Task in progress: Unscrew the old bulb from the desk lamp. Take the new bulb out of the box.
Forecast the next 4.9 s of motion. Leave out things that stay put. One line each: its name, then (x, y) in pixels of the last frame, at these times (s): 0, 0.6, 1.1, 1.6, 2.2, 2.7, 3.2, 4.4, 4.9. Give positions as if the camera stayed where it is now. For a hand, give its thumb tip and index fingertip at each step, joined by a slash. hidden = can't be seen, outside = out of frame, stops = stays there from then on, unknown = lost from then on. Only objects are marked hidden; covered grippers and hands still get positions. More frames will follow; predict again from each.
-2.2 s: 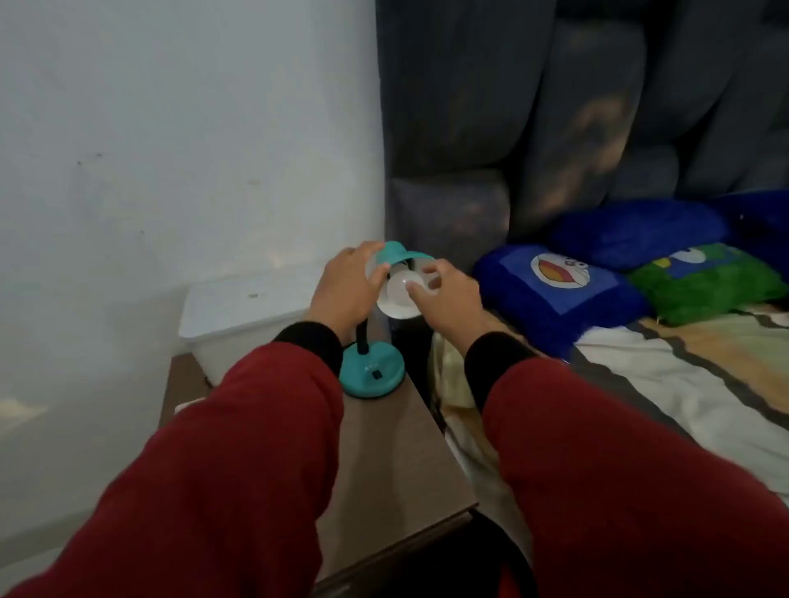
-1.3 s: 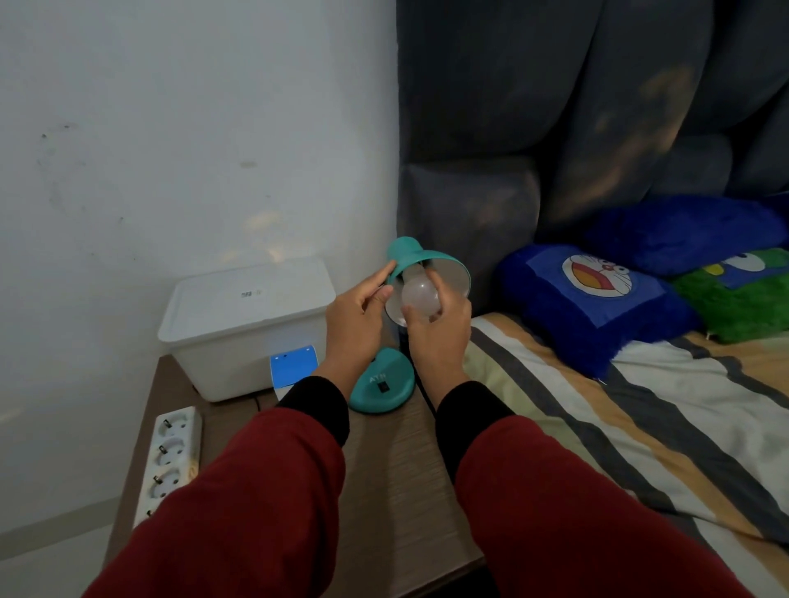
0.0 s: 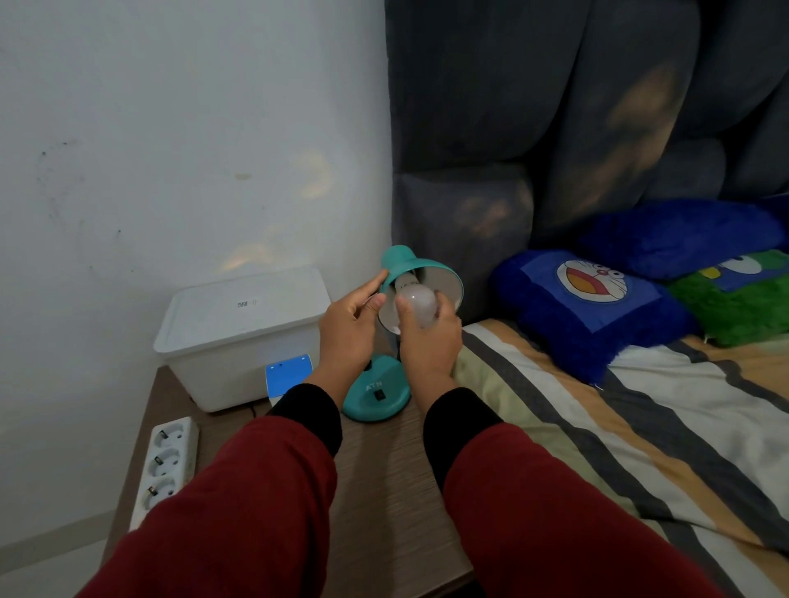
white light bulb: (415, 302) (416, 302) (415, 300) (414, 301) (419, 302) (423, 304) (422, 313) (352, 425) (334, 422)
left hand: (380, 293)/(383, 268) (379, 295)/(383, 269) (380, 295)/(382, 269) (380, 294)/(382, 269) (379, 294)/(383, 269) (380, 292)/(381, 268) (352, 331)/(333, 309) (289, 411)/(283, 382) (282, 394)/(281, 384)
right hand: (399, 297)/(439, 285) (390, 294)/(439, 288) (392, 305)/(430, 282) (392, 297)/(439, 284) (391, 308)/(431, 279) (399, 306)/(438, 281) (402, 321)/(432, 297) (338, 435)/(364, 416) (322, 424)/(354, 406)

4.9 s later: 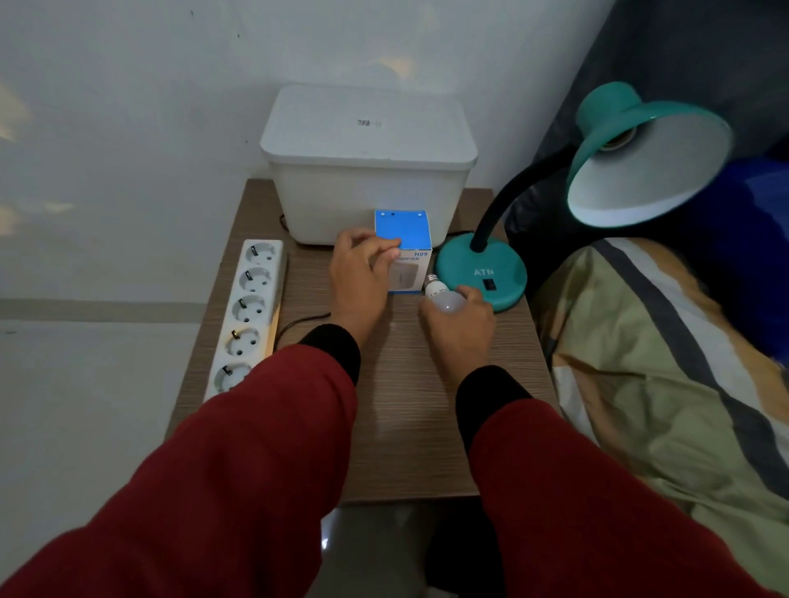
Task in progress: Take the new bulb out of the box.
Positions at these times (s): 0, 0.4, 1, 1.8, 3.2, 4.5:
white light bulb: hidden hidden hidden (401, 232) (424, 224) (468, 214)
left hand: (392, 248)/(390, 237) (393, 242)/(374, 223) (392, 244)/(372, 211) (399, 243)/(392, 175) (399, 241)/(378, 170) (390, 243)/(393, 229)
right hand: (424, 296)/(460, 288) (420, 249)/(433, 235) (420, 247)/(433, 213) (420, 228)/(425, 204) (416, 228)/(415, 186) (459, 196)/(480, 194)

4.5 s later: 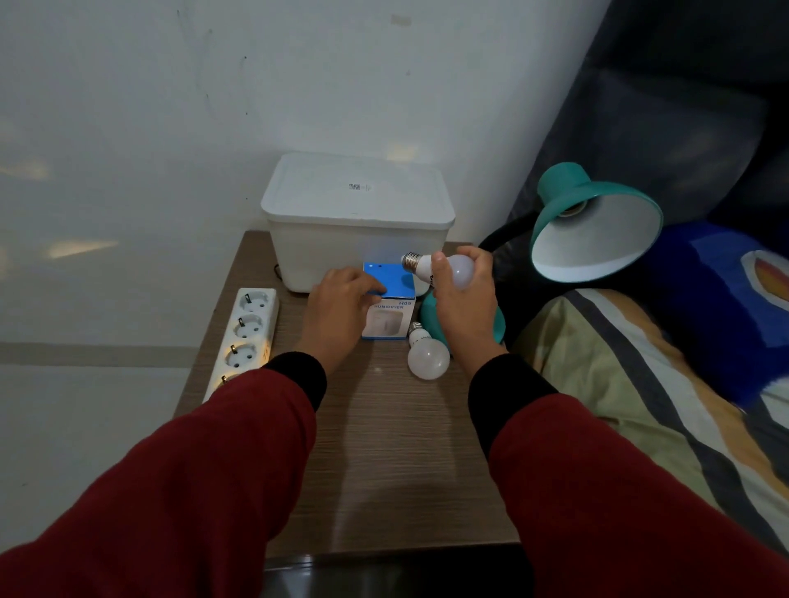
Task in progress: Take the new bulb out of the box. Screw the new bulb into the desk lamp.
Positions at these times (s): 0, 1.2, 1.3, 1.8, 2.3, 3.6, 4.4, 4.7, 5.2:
white light bulb: (446, 269) (527, 235) (566, 235) (648, 265) (613, 242) (595, 232) (597, 235) (599, 236) (594, 233)
blue and white bulb carton: (390, 300) (393, 316) stops
left hand: (376, 293)/(379, 280) (396, 246)/(391, 234) (434, 230)/(427, 214) (589, 200)/(633, 159) (595, 205)/(620, 176) (598, 206)/(623, 178) stops
right hand: (438, 253)/(456, 251) (498, 235)/(538, 205) (535, 234)/(576, 203) (619, 260)/(658, 247) (579, 243)/(626, 223) (575, 227)/(592, 246) (572, 225)/(613, 235) (576, 228)/(615, 242) (588, 228)/(579, 255)

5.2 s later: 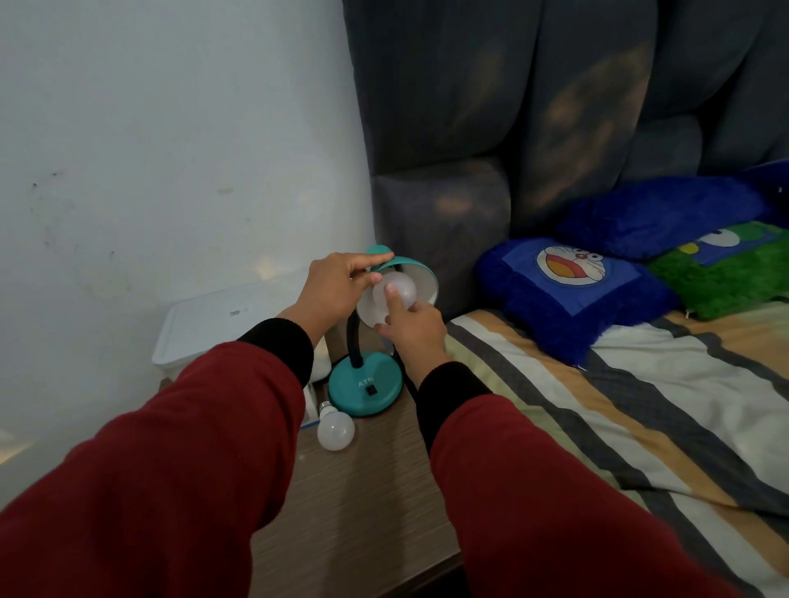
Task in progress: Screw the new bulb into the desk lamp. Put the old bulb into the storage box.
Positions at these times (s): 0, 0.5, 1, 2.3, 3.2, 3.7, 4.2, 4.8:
left hand: (380, 276)/(389, 251) (379, 275)/(389, 252) (380, 274)/(389, 251) (377, 274)/(385, 248) (192, 349)/(175, 336) (138, 307)/(120, 300) (193, 309)/(181, 292) (195, 310)/(175, 297)
right hand: (386, 291)/(402, 306) (376, 300)/(414, 287) (395, 280)/(394, 301) (376, 291)/(405, 299) (328, 334)/(347, 313) (259, 289)/(271, 265) (265, 294)/(285, 269) (265, 291)/(296, 270)

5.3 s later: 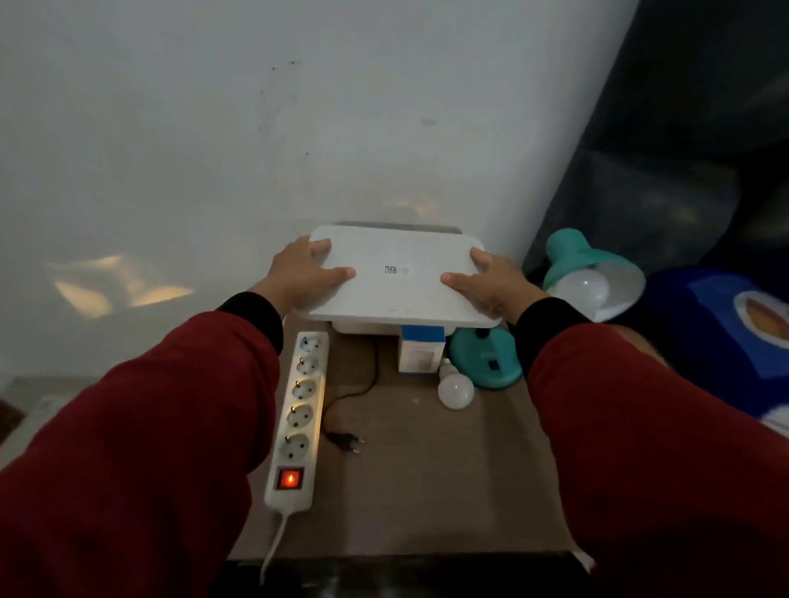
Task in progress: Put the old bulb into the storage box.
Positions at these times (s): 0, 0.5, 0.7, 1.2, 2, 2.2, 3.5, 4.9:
white light bulb: (455, 387) (455, 387) (455, 387) (455, 387) (455, 387) (455, 389) (442, 242) (426, 264)
white storage box lid: (396, 273) (423, 439) (428, 477) (420, 477) (420, 487) stops
left hand: (354, 268)/(327, 240) (382, 467)/(348, 418) (390, 511)/(360, 463) (387, 508)/(354, 458) (357, 417)/(342, 406) (359, 394)/(344, 383) (370, 232)/(354, 223) (369, 239)/(359, 234)
right hand: (440, 273)/(475, 250) (483, 470)/(516, 424) (486, 513)/(516, 465) (471, 496)/(501, 465) (457, 413)/(475, 377) (445, 406)/(471, 364) (427, 243)/(442, 222) (419, 257)/(427, 243)

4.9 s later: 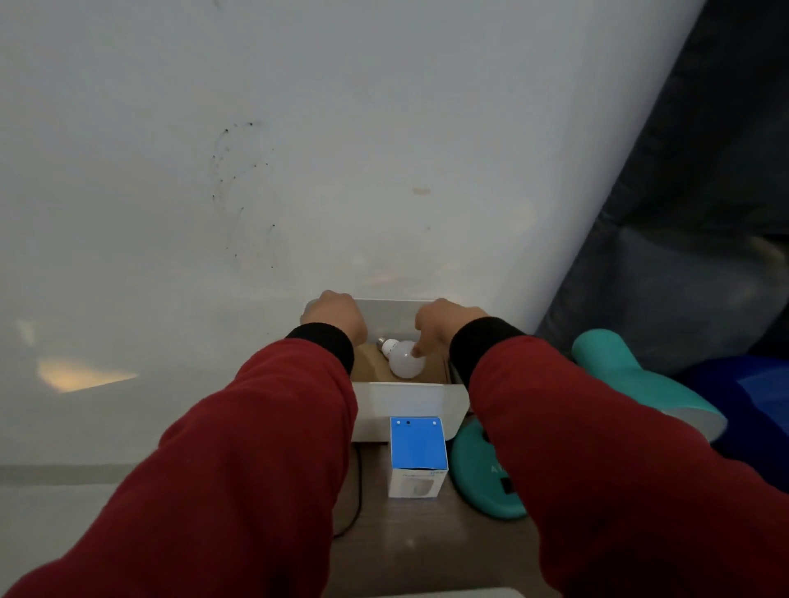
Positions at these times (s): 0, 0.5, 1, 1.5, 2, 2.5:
white storage box lid: (475, 593) (475, 593) (475, 593) outside (415, 561) (391, 374)
left hand: (350, 326)/(338, 316) (334, 350)/(315, 331) outside/(334, 526) outside outside (351, 439)/(291, 377)
right hand: (412, 349)/(420, 326) (444, 384)/(466, 362) outside/(489, 524) outside outside/(527, 590) (436, 432)/(483, 378)

